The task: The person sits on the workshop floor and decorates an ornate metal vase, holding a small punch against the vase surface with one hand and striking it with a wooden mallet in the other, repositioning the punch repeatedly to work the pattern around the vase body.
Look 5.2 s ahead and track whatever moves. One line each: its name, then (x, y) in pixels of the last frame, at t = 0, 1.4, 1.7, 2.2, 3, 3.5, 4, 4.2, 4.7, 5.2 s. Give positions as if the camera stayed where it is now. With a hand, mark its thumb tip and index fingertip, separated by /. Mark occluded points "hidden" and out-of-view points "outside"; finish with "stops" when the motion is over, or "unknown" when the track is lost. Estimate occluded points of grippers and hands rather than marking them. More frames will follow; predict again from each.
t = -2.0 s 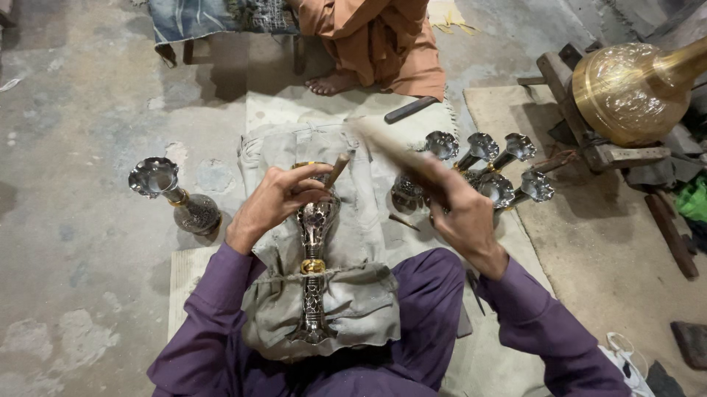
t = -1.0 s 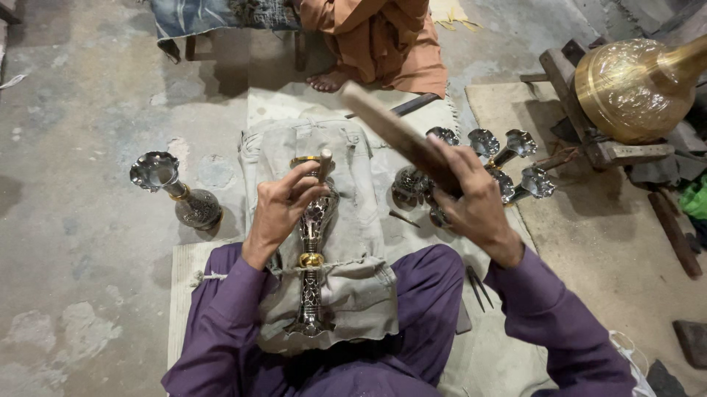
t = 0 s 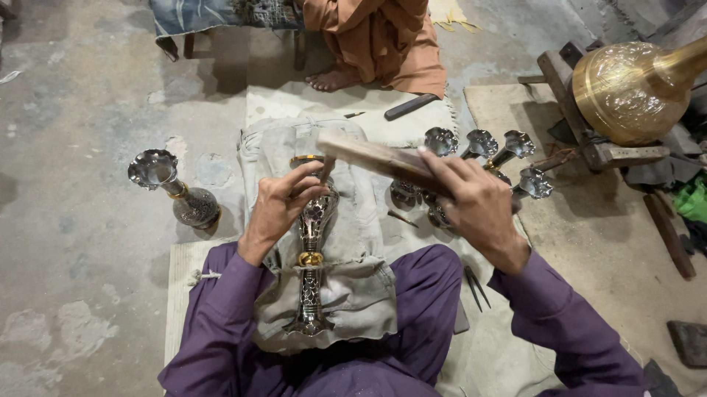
wooden mallet stick: (389, 163) (402, 167) (398, 167) (406, 148) (456, 274) (426, 232) (448, 197) (436, 189) (387, 215) (408, 200)
small punch: (327, 170) (335, 169) (336, 169) (326, 162) (263, 187) (321, 191) (345, 198) (344, 200) (339, 207) (339, 193)
left hand: (322, 189)/(325, 162) (321, 191)/(329, 162) (321, 190)/(330, 160) (323, 186)/(324, 157) (275, 210)/(257, 173) (317, 210)/(323, 181) (329, 216)/(345, 192) (329, 216)/(347, 189) (330, 216)/(343, 201) (328, 210)/(339, 184)
right hand: (434, 190)/(424, 152) (433, 196)/(429, 160) (441, 195)/(433, 156) (452, 179)/(443, 137) (432, 273)/(441, 267) (425, 273)/(430, 259) (413, 250)/(429, 232) (414, 244)/(436, 227) (424, 247)/(431, 227) (421, 245)/(433, 210)

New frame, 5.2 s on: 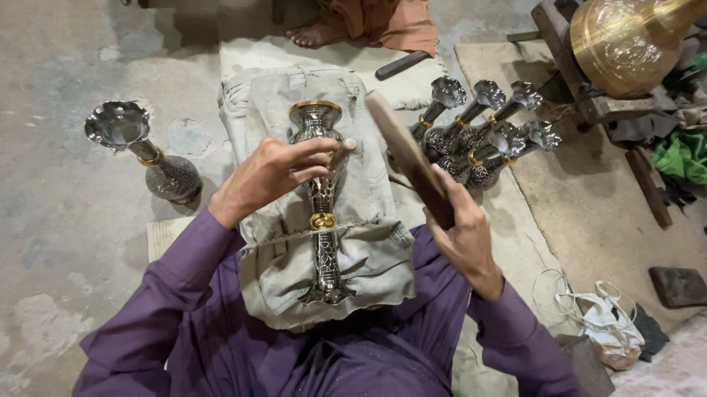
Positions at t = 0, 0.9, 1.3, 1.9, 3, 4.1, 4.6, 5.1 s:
wooden mallet stick: (412, 161) (444, 136) (424, 153) (406, 168) (462, 166) (391, 103) (304, 80) (272, 93)
small punch: (340, 154) (344, 157) (346, 158) (348, 162) (349, 170) (286, 154) (283, 152) (278, 157)
left hand: (328, 174)/(339, 144) (329, 178)/(345, 147) (329, 180)/(345, 148) (330, 180)/(346, 151) (324, 182)/(347, 155) (307, 168)/(285, 141) (304, 167)/(282, 142) (305, 166)/(279, 147)
right hand: (426, 209)/(440, 169) (444, 188)/(454, 143) (446, 189)/(457, 152) (437, 197)/(447, 164) (436, 205)/(445, 177) (409, 107)/(372, 82) (361, 86)/(312, 48) (333, 93)/(294, 53)

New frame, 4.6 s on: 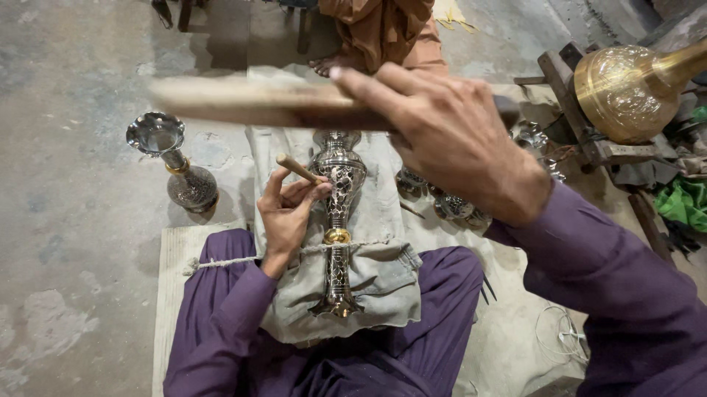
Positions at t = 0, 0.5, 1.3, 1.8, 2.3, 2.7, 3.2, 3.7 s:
wooden mallet stick: (331, 105) (302, 114) (465, 203) (408, 186) (379, 199) (391, 200) (392, 206) (402, 176)
small punch: (299, 170) (294, 174) (288, 155) (342, 178) (353, 183) (349, 187) (352, 188) (345, 174)
left hand: (318, 185)/(300, 160) (319, 184)/(296, 165) (302, 178)/(298, 145) (323, 196)/(345, 164) (329, 199)/(356, 172) (324, 198)/(350, 176) (324, 201)/(350, 183) (329, 193)/(342, 164)
right hand: (383, 113)/(342, 77) (356, 118)/(325, 80) (391, 257)/(405, 230) (396, 247)/(414, 215) (401, 240)/(410, 203) (424, 232)/(438, 201) (414, 234)/(428, 208) (427, 216)/(435, 179)

